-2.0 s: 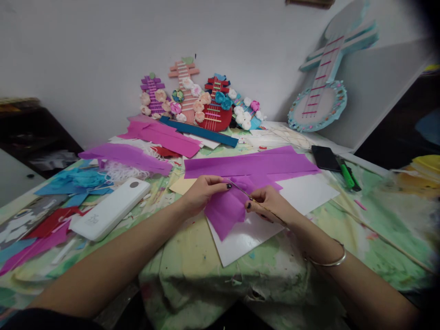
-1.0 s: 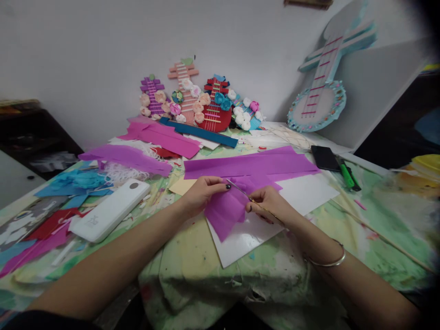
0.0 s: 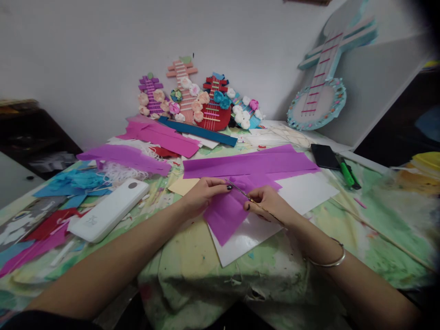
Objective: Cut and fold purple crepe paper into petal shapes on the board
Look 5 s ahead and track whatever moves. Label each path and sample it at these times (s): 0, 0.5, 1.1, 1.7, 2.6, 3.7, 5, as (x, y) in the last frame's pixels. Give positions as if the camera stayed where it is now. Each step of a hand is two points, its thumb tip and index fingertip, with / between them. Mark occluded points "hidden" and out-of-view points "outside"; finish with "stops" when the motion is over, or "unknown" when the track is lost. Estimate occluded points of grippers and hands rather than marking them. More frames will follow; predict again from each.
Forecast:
gold-handled scissors: (251, 200) (251, 200) (258, 184) (261, 183) (267, 176) (260, 185) (253, 190)
small purple crepe paper piece: (225, 214) (224, 214) (227, 207) (233, 201) (225, 186) (203, 179) (196, 185)
left hand: (234, 189)/(235, 189) (235, 190)/(235, 191) (232, 184)/(231, 183) (227, 176)/(227, 183) (222, 178)/(225, 181) (221, 187)/(224, 187) (241, 198)/(241, 189)
right hand: (237, 206)/(255, 212) (237, 208)/(255, 211) (246, 190)/(249, 195) (249, 188)/(252, 191) (255, 179)/(262, 186) (251, 190)/(260, 198) (241, 198)/(237, 195)

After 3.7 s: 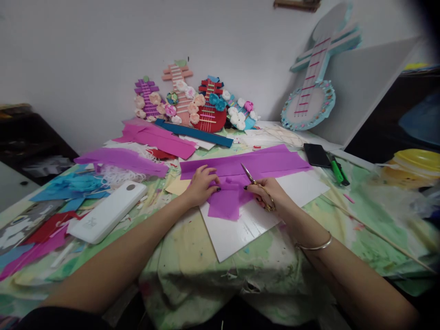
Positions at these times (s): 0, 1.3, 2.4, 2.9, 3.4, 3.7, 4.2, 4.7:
gold-handled scissors: (254, 183) (247, 189) (246, 199) stops
small purple crepe paper piece: (199, 180) (183, 185) stops
small purple crepe paper piece: (225, 204) (223, 206) (212, 203) stops
left hand: (217, 186)/(220, 186) (235, 196)/(236, 188) (223, 187)/(223, 185) (224, 186)/(220, 183) stops
right hand: (246, 189)/(254, 196) (235, 196)/(232, 194) (239, 207)/(238, 212) (240, 207)/(240, 212) (238, 206)/(240, 212) stops

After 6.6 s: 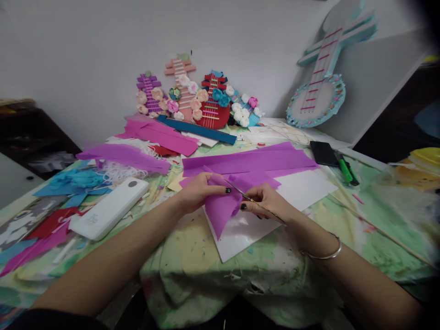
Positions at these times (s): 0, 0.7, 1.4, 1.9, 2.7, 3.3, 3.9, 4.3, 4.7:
gold-handled scissors: (250, 198) (248, 199) (249, 194) (248, 192) (255, 186) (249, 195) stops
small purple crepe paper piece: (220, 207) (220, 208) (219, 204) (221, 212) (200, 221) (220, 199) (222, 203) stops
left hand: (232, 193)/(234, 189) (233, 193)/(234, 190) (229, 183)/(230, 183) (232, 195)/(235, 189) (218, 206)/(219, 207) (226, 179)/(225, 184) (229, 181)/(227, 183) stops
right hand: (239, 209)/(243, 212) (236, 208)/(240, 213) (239, 202)/(246, 209) (240, 199)/(239, 199) (243, 189)/(254, 199) (237, 204)/(243, 209) (235, 201)/(248, 209) (235, 199)/(244, 208) (235, 197)/(245, 208)

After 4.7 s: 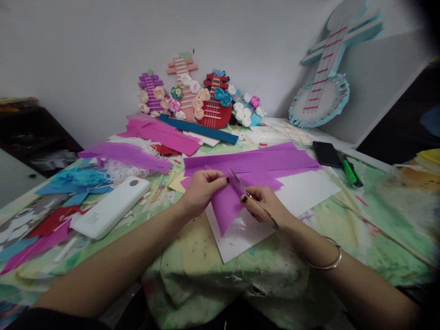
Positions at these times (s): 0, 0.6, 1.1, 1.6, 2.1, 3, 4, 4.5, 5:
gold-handled scissors: (249, 195) (249, 195) (248, 195) (248, 196) (248, 196) (249, 197) (259, 182) (260, 180) (247, 192)
small purple crepe paper piece: (225, 204) (225, 203) (225, 204) (225, 205) (225, 205) (225, 205) (226, 191) (228, 189) (216, 174)
left hand: (232, 180)/(231, 182) (237, 177)/(233, 181) (238, 179)/(235, 181) (237, 180)/(235, 182) (237, 180)/(235, 182) (236, 180)/(234, 182) (237, 180)/(236, 173) (238, 186)/(239, 182) (225, 166)/(224, 164)
right hand: (238, 197)/(247, 208) (240, 197)/(245, 208) (238, 200)/(246, 209) (235, 201)/(245, 209) (236, 200)/(246, 210) (235, 200)/(250, 211) (245, 188)/(248, 193) (251, 178)/(249, 193) (234, 195)/(250, 210)

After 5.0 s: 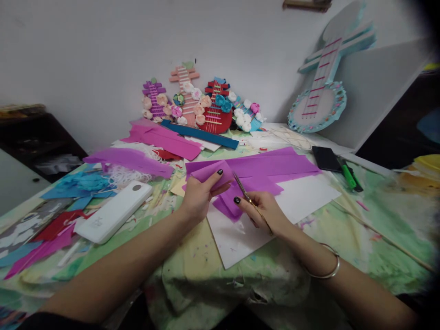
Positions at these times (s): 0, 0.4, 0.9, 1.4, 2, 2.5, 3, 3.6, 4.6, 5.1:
gold-handled scissors: (247, 197) (247, 195) (246, 196) (247, 196) (247, 196) (247, 196) (248, 197) (251, 194) (271, 179) (269, 180)
small purple crepe paper piece: (217, 180) (218, 180) (219, 181) (219, 181) (219, 181) (219, 181) (219, 181) (219, 181) (199, 178) (198, 177)
left hand: (226, 172)/(225, 170) (228, 173)/(226, 169) (228, 173)/(227, 169) (229, 174)/(227, 169) (229, 173)/(227, 170) (230, 174)/(227, 170) (230, 174)/(227, 170) (229, 173)/(226, 169) (196, 180)/(188, 172) (224, 200)/(235, 201)
right hand: (235, 200)/(250, 215) (235, 197)/(250, 214) (233, 199)/(250, 213) (234, 197)/(250, 213) (233, 198)/(251, 212) (234, 197)/(252, 212) (233, 198)/(253, 212) (238, 192)/(251, 210) (260, 175)/(258, 189) (258, 176)/(256, 190)

